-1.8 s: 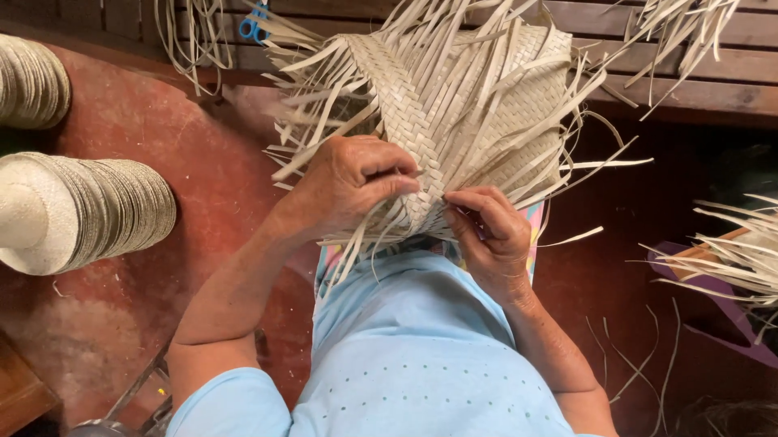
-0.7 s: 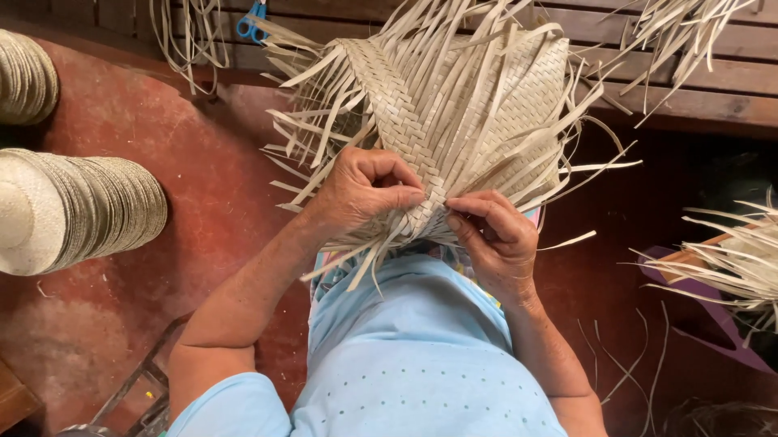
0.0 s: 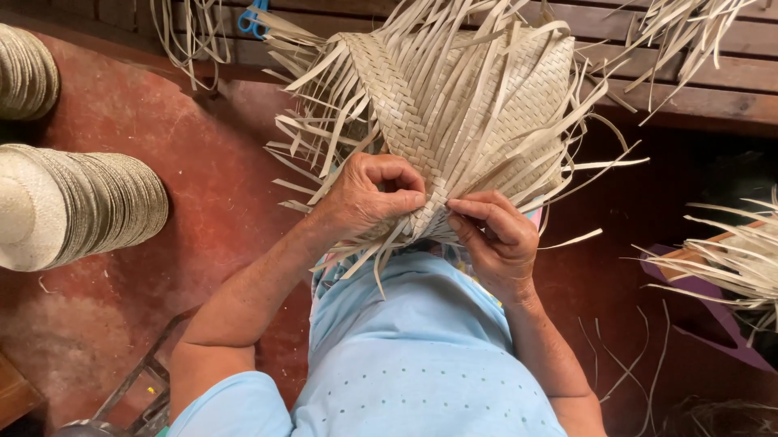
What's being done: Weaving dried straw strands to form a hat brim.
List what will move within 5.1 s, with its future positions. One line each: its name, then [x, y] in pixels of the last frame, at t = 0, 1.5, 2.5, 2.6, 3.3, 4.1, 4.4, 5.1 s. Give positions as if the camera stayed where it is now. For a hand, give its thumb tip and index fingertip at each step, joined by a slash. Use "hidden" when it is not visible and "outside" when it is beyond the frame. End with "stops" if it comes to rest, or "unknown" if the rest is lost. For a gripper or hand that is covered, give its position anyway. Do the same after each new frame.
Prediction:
left hand: [428, 202]/[427, 196] [418, 179]/[423, 154] [421, 179]/[389, 214] [406, 168]/[382, 214] [389, 169]/[375, 217] [387, 179]/[396, 214] [409, 191]/[409, 200] [402, 203]/[410, 198]
right hand: [448, 215]/[449, 204] [465, 218]/[439, 201] [503, 248]/[478, 228] [505, 248]/[480, 226] [475, 242]/[469, 228] [450, 222]/[433, 205] stops

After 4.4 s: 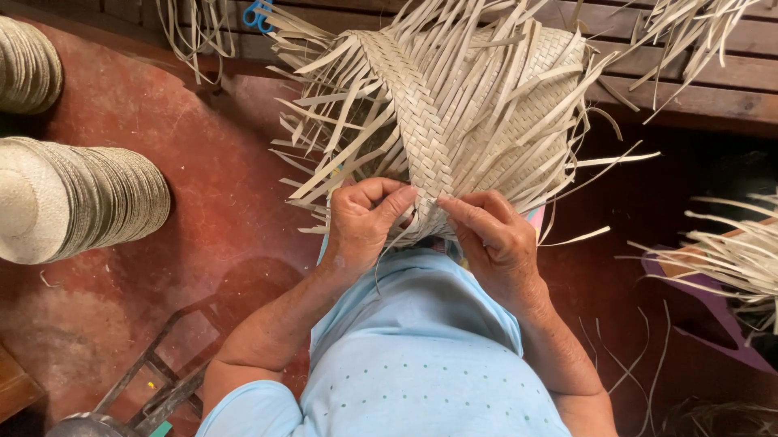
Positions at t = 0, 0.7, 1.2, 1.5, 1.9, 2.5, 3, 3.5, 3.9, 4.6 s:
left hand: [416, 186]/[415, 194] [409, 197]/[417, 193] [408, 188]/[417, 196] [419, 192]/[422, 195] [417, 200]/[416, 192] [420, 195]/[407, 170] [411, 176]/[405, 196] [402, 169]/[404, 186] [414, 188]/[413, 190] [425, 191]/[422, 200]
right hand: [457, 217]/[440, 199] [455, 215]/[440, 196] [455, 214]/[438, 196] [455, 214]/[440, 196] [453, 213]/[440, 197] [453, 211]/[440, 194] [457, 207]/[453, 190] [456, 209]/[461, 204] [456, 212]/[461, 208] [451, 218]/[440, 203]

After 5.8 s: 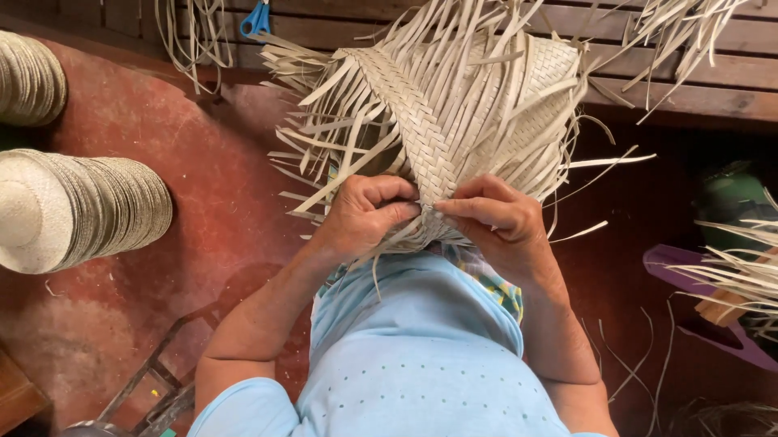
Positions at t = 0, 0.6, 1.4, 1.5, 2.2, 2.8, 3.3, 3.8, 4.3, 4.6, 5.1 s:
left hand: [424, 205]/[424, 204] [426, 211]/[424, 212] [423, 210]/[409, 226] [410, 203]/[405, 192] [422, 215]/[433, 209] [419, 202]/[417, 204] [422, 198]/[424, 198] [426, 200]/[423, 192] [426, 198]/[425, 193] [428, 194]/[427, 188] [440, 200]/[446, 191]

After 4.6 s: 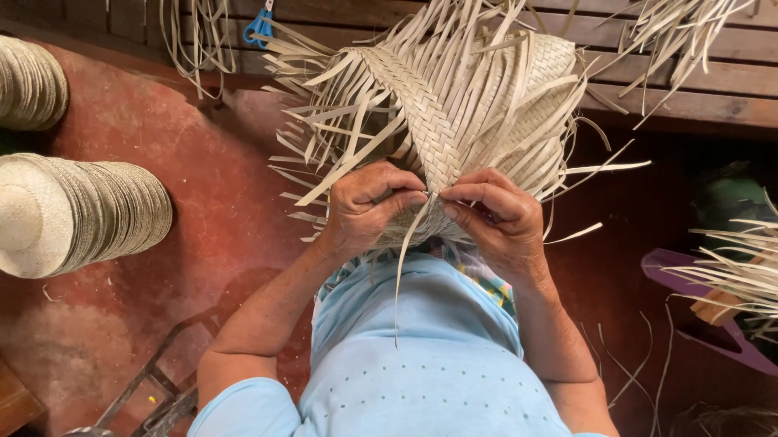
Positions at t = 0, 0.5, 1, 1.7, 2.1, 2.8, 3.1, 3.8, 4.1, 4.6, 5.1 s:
left hand: [428, 192]/[427, 186] [440, 198]/[445, 189] [416, 173]/[406, 184] [428, 205]/[391, 212] [392, 173]/[401, 187] [415, 195]/[395, 207] [413, 183]/[395, 199] [399, 177]/[393, 210] [393, 173]/[388, 206] [413, 186]/[397, 222] [413, 194]/[392, 229]
right hand: [441, 205]/[442, 195] [441, 205]/[440, 193] [448, 208]/[431, 196] [470, 232]/[438, 212] [475, 228]/[442, 205] [491, 237]/[464, 217] [487, 256]/[463, 237] [504, 245]/[508, 224] [451, 214]/[435, 205] [454, 213]/[436, 207] [441, 213]/[438, 203]

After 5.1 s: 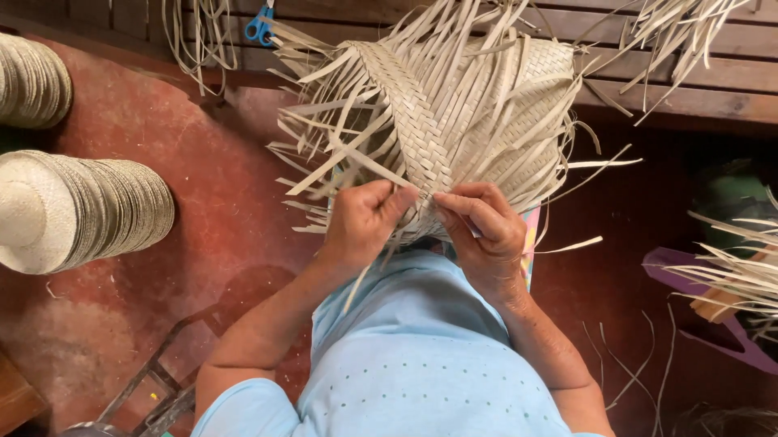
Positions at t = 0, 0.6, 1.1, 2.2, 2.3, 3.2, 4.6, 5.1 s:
left hand: [411, 188]/[390, 224] [411, 240]/[424, 232] [431, 208]/[421, 211] [411, 195]/[401, 199] [408, 195]/[399, 200] [417, 193]/[411, 195] stops

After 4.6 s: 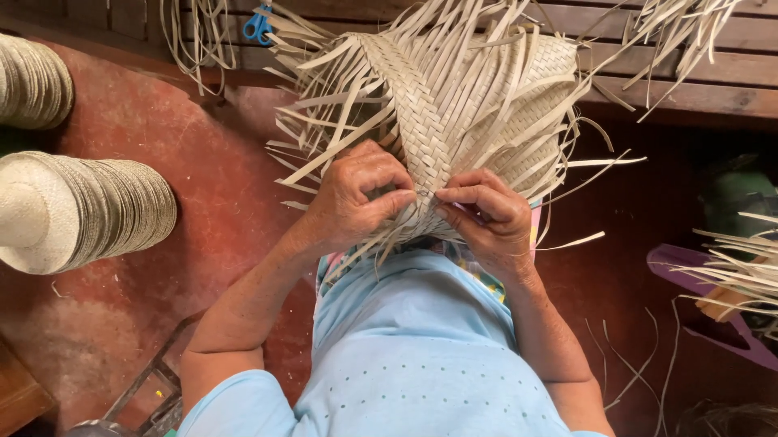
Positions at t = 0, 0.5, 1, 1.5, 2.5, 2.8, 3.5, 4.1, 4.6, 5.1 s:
left hand: [419, 194]/[411, 197] [418, 189]/[413, 192] [425, 190]/[421, 189] [416, 184]/[403, 161] [421, 184]/[403, 201] [409, 174]/[393, 200] [413, 169]/[401, 202] [398, 158]/[385, 187] [420, 173]/[407, 190] [418, 178]/[405, 189]
right hand: [433, 206]/[436, 195] [433, 203]/[437, 192] [435, 202]/[437, 190] [435, 204]/[434, 191] [464, 220]/[440, 203] [496, 239]/[473, 223] [481, 216]/[486, 203] [452, 204]/[440, 199] [445, 204]/[439, 199] [457, 209]/[449, 198]

